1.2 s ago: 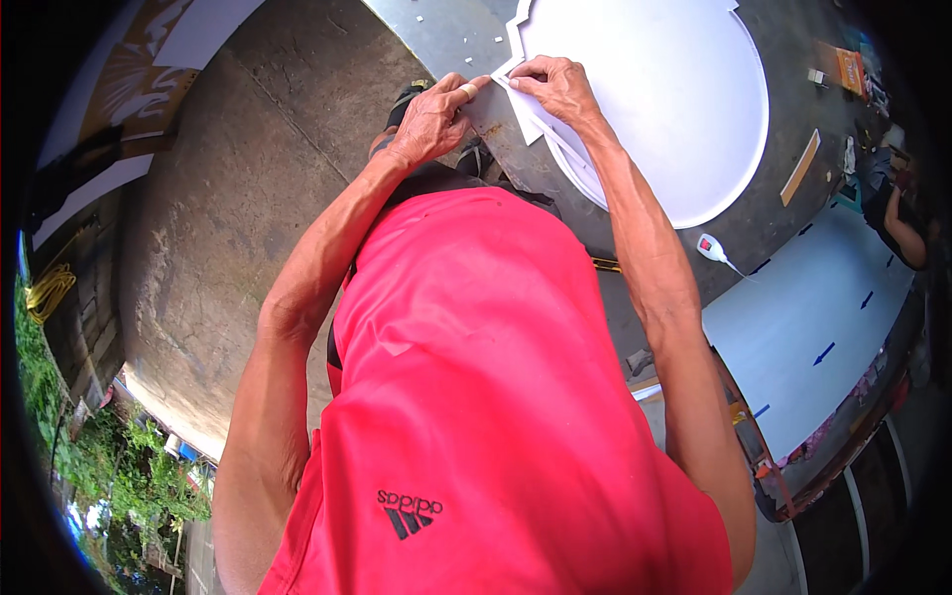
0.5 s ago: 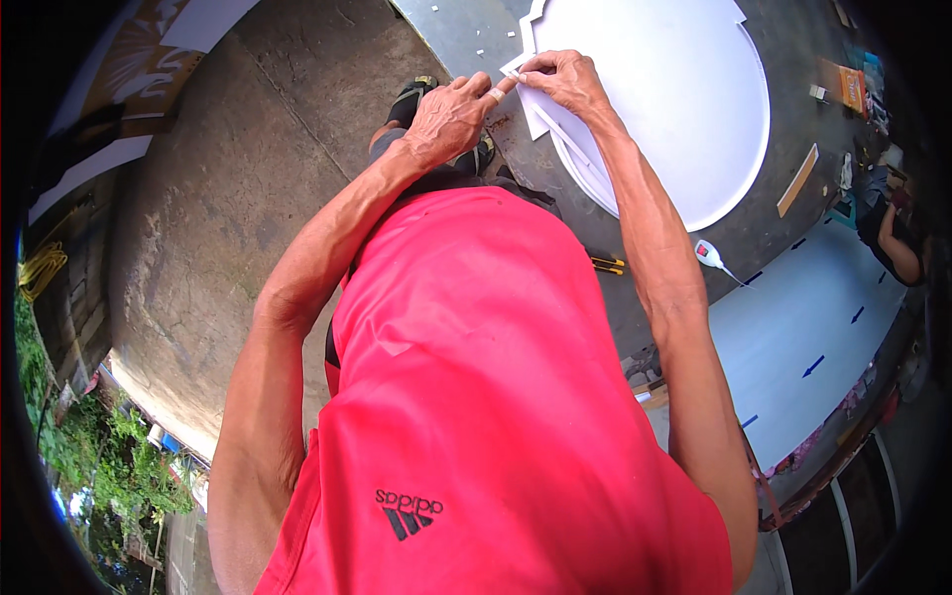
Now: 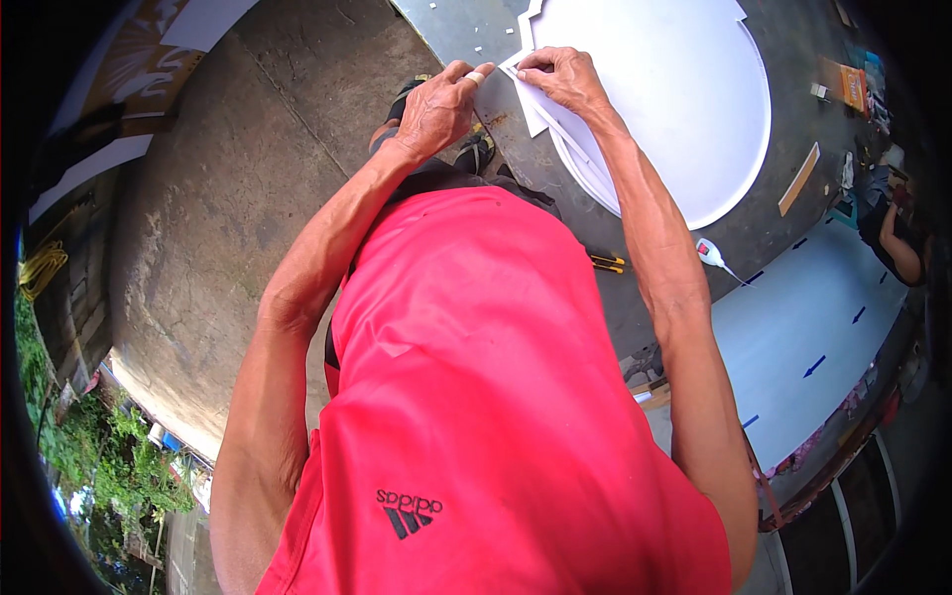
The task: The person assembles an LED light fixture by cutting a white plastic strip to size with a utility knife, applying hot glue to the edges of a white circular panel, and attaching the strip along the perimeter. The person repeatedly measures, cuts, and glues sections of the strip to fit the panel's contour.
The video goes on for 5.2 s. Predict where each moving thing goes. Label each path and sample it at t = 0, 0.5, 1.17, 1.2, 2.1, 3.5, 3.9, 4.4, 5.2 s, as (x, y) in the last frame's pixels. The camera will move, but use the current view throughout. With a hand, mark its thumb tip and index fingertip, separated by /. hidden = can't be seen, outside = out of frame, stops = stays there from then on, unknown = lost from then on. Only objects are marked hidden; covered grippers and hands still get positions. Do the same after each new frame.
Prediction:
long white plastic strip: (588, 156) (584, 160) (616, 225) stops
white glue bottle with red label: (710, 253) (710, 253) (710, 253) (710, 253) (700, 243) (605, 132) stops
left hand: (469, 93)/(493, 65) (472, 99)/(514, 68) (471, 96)/(508, 72) (471, 96)/(507, 72) (464, 91)/(502, 66) (471, 109)/(509, 79) stops
right hand: (521, 73)/(520, 67) (520, 73)/(518, 66) (570, 80)/(565, 72) (585, 89)/(581, 80) (683, 244)/(705, 246) (602, 138)/(604, 125) stops

